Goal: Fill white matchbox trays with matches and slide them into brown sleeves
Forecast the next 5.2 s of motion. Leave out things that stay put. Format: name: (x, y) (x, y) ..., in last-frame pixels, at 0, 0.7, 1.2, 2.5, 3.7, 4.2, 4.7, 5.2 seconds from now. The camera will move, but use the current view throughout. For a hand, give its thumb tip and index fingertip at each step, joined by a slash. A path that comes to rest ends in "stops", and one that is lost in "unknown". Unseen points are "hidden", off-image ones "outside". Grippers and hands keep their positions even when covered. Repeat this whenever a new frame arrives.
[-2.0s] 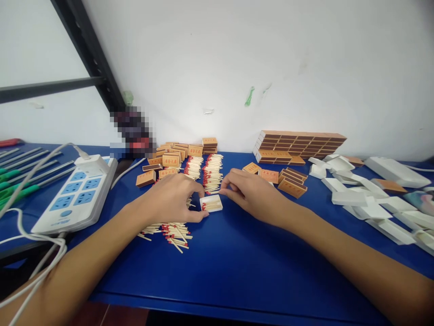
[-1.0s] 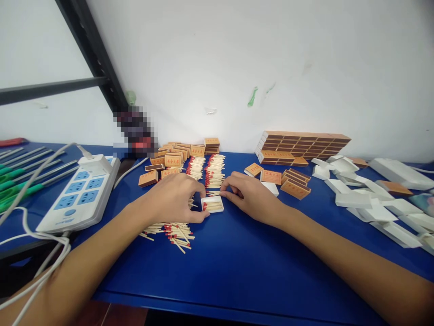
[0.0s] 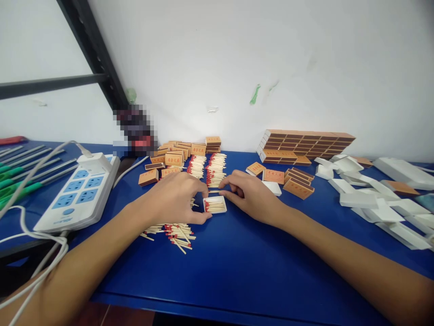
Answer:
right hand: (222, 191)/(222, 191) (224, 192)/(225, 193) (224, 189)/(227, 193) (223, 184)/(223, 184) (230, 190)/(232, 193) (227, 189)/(230, 192) (225, 185)/(228, 186) (230, 184)/(233, 189)

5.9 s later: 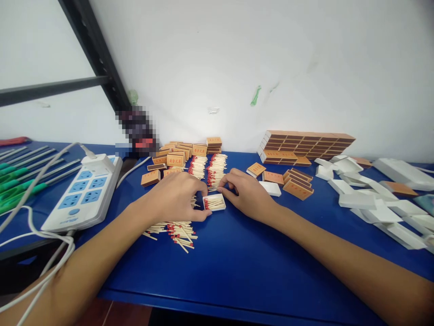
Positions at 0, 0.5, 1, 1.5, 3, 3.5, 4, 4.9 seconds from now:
right hand: (220, 188)/(222, 190) (225, 193)/(226, 194) (225, 192)/(225, 193) (224, 191)/(224, 192) (222, 194)/(225, 199) (225, 190)/(226, 192) stops

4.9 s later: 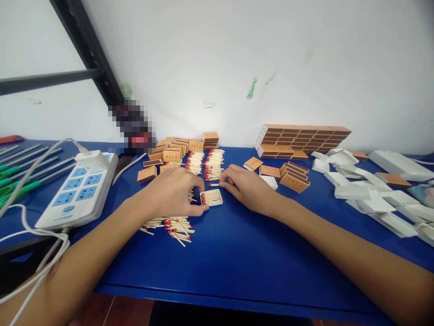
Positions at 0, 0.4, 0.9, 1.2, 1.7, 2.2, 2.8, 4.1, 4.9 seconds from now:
right hand: (222, 183)/(224, 185) (219, 186)/(220, 190) (226, 179)/(227, 182) (233, 182)/(238, 186) (236, 181)/(238, 186) (231, 188)/(236, 193) (219, 190)/(219, 193) (220, 185)/(222, 186) (221, 184)/(221, 187)

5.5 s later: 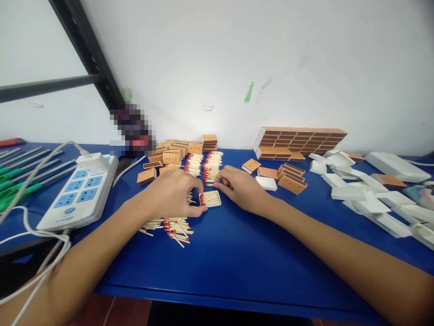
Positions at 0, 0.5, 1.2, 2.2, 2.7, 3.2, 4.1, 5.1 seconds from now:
right hand: (217, 184)/(218, 186) (218, 186)/(218, 185) (215, 194)/(216, 196) (215, 196)/(215, 198) (218, 189)/(217, 192) (219, 184)/(215, 184) (219, 199)/(220, 203) (232, 176)/(235, 179)

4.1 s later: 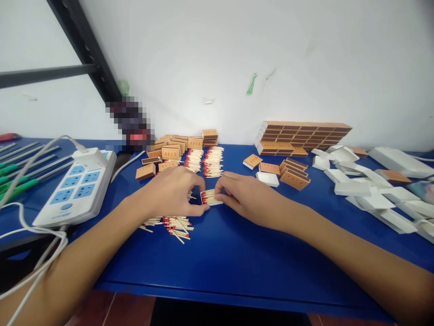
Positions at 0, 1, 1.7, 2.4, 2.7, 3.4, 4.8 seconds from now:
white matchbox tray: (211, 198) (213, 198) (214, 196) (210, 179) (211, 176) (210, 175) hidden
brown matchbox sleeve: (253, 161) (253, 161) (253, 161) (241, 167) (231, 171) (226, 171) hidden
left hand: (205, 206)/(201, 196) (206, 205)/(202, 195) (211, 204)/(208, 193) (210, 185)/(207, 175) (212, 184)/(208, 172) (215, 185)/(214, 167) (216, 187)/(213, 159)
right hand: (220, 195)/(221, 199) (233, 172)/(236, 175) (261, 164)/(251, 155) (240, 175)/(236, 161) (230, 179)/(227, 167) (227, 181)/(222, 167) unknown

